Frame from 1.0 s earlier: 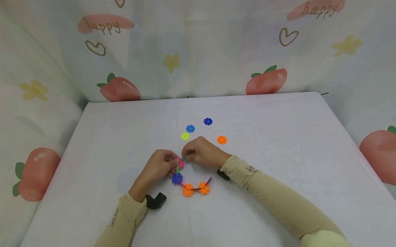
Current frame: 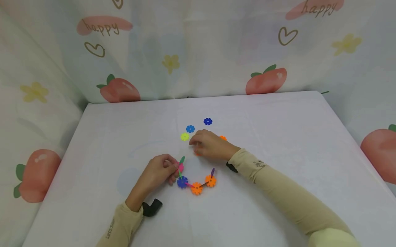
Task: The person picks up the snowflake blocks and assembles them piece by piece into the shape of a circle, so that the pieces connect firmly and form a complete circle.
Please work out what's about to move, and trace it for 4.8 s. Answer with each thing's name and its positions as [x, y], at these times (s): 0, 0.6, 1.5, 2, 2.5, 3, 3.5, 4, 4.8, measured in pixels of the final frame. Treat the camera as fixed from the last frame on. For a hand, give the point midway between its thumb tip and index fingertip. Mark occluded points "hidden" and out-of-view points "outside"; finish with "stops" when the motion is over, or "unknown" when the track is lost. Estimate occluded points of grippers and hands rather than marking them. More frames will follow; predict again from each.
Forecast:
orange snowflake block: [197, 152] [200, 151] [189, 154] [187, 156] [186, 159] [184, 153] stops
orange snowflake block: [223, 139] [223, 139] [223, 139] [223, 139] [223, 139] [223, 139] [223, 139] [221, 140] [211, 144]
left hand: [186, 166] [189, 162] [192, 163] [191, 165] [191, 167] [191, 163] [188, 166] [185, 156] [187, 155]
right hand: [200, 148] [207, 149] [196, 151] [193, 154] [192, 157] [198, 145] [225, 135] [230, 139] [218, 143]

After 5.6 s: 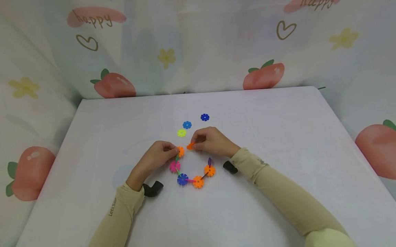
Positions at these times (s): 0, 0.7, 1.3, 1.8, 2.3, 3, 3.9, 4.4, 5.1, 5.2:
green snowflake block: [177, 158] [177, 160] [175, 161] [171, 167] [171, 169] hidden hidden [171, 171] stops
orange snowflake block: [179, 152] [181, 154] [178, 154] [172, 160] [172, 162] [169, 157] [172, 162] [173, 165] [170, 163] [170, 163]
orange snowflake block: [191, 146] [185, 151] [182, 150] [176, 154] [175, 155] [175, 154] [177, 153] [176, 155] stops
yellow snowflake block: [181, 133] [181, 133] [181, 133] [181, 133] [180, 133] [182, 145] [182, 152] [179, 152] stops
left hand: [186, 152] [186, 154] [184, 152] [178, 157] [180, 154] [182, 156] [185, 157] [182, 158] [186, 150] [186, 150]
right hand: [200, 146] [193, 152] [197, 141] [199, 125] [187, 134] [190, 141] [189, 148] [190, 132] [193, 126] [195, 126]

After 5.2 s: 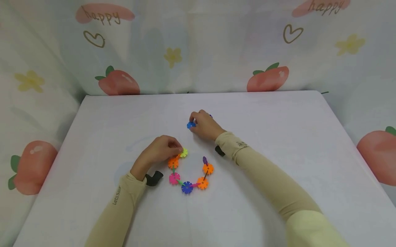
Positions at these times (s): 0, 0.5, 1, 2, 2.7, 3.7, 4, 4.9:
chain of snowflake blocks: [195, 186] [195, 187] [195, 188] [197, 188] [200, 190] stops
green snowflake block: [173, 170] [173, 172] [173, 174] [173, 176] [175, 180] [175, 186] stops
orange snowflake block: [173, 163] [173, 165] [172, 165] [172, 168] [173, 172] [172, 179] stops
orange snowflake block: [178, 156] [178, 158] [177, 159] [176, 160] [175, 165] hidden hidden hidden
yellow snowflake block: [183, 153] [183, 154] [182, 154] [181, 155] [180, 159] [178, 166] [176, 161] [176, 160]
light blue snowflake block: [191, 126] [194, 132] [192, 143] [187, 152] [186, 154] [183, 157] stops
dark blue snowflake block: [211, 115] [211, 115] [211, 115] [211, 115] [211, 115] [209, 118] [206, 124] [194, 152]
left hand: [189, 150] [189, 151] [188, 151] [187, 152] [186, 156] [189, 160] stops
right hand: [198, 126] [201, 131] [201, 143] [195, 154] [198, 138] [217, 119] [215, 123] [202, 149]

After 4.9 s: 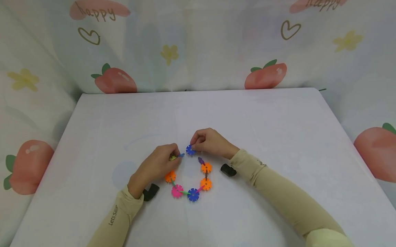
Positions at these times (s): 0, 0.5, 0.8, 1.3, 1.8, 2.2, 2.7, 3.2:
dark blue snowflake block: [191, 150] [189, 152] [189, 153] [188, 154] [187, 155] [189, 157] [191, 160] [191, 162]
left hand: [186, 159] [189, 160] [189, 160] [188, 160] [193, 156] [197, 158] stops
right hand: [199, 147] [198, 149] [197, 151] [198, 150] [212, 165] [208, 166] [206, 167] [205, 168]

